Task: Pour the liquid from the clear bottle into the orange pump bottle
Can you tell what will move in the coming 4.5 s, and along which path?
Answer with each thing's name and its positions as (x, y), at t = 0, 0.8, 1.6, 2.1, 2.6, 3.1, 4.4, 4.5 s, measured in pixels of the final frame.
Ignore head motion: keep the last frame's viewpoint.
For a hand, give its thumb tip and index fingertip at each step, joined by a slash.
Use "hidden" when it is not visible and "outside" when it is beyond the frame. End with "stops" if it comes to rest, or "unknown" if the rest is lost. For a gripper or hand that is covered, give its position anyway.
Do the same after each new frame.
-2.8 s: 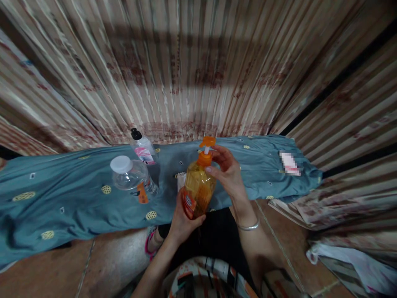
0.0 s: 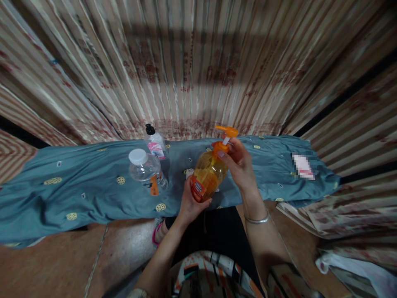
orange pump head with tube: (224, 142) (269, 113) (314, 115) (232, 149) stops
left hand: (205, 190)/(197, 176) (204, 178)/(198, 169) (204, 183)/(198, 173) (205, 184)/(199, 173) (206, 184)/(200, 173) (206, 183)/(200, 172) (158, 182)/(150, 177) (158, 181)/(152, 177)
right hand: (216, 151)/(219, 140) (257, 117)/(260, 117) (313, 113)/(311, 119) (230, 154)/(230, 151) (236, 160)/(231, 149) (201, 183)/(213, 166) (209, 183)/(229, 163) (182, 187)/(177, 170)

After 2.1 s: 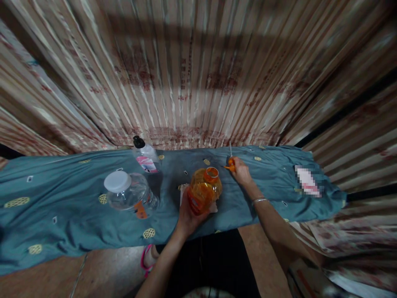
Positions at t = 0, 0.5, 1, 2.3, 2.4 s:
white bottle cap: (117, 180) (117, 180) (117, 180) (125, 179) (126, 177)
left hand: (202, 202)/(196, 188) (203, 202)/(197, 188) (203, 200)/(197, 187) (149, 198)/(141, 192) (150, 197)/(143, 192)
right hand: (230, 166)/(229, 162) (236, 172)/(230, 160) (197, 202)/(211, 182) (206, 207)/(230, 183) (174, 217)/(167, 198)

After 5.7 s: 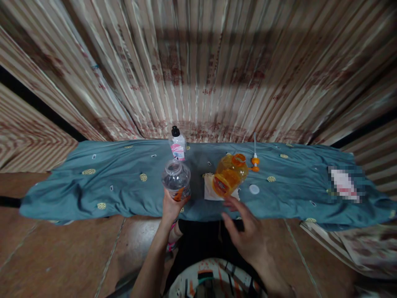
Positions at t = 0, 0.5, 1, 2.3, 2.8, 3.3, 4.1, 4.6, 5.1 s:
orange translucent bottle: (230, 174) (230, 174) (230, 174) (228, 171) (228, 175) (226, 176) (222, 175) stops
large clear plastic bottle: (177, 180) (176, 178) (182, 183) hidden (190, 185) (185, 186) (177, 187) stops
left hand: (181, 187)/(176, 183) (174, 185)/(172, 179) (165, 194)/(171, 190) unknown
right hand: (225, 214)/(227, 196) (164, 193)/(184, 157) (170, 192)/(190, 160) (217, 181)/(231, 168) (216, 184)/(228, 169) (216, 185)/(227, 169) (210, 184)/(224, 169) stops

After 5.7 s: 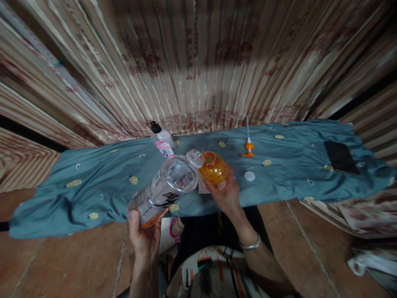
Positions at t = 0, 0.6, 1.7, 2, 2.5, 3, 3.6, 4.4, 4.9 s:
left hand: (135, 206)/(143, 193) (133, 208)/(137, 191) (139, 206)/(134, 191) (139, 209)/(133, 193) (149, 211)/(134, 195) (152, 210)/(130, 193) (153, 211)/(127, 196) (152, 211)/(121, 196) (152, 212)/(120, 197)

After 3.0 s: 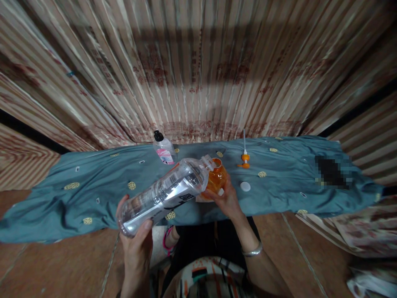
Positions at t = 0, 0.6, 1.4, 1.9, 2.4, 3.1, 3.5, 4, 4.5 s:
left hand: (150, 215)/(129, 198) (151, 216)/(126, 200) (149, 216)/(120, 201) (150, 216)/(119, 201) (149, 216)/(117, 201) (150, 217)/(116, 199) stops

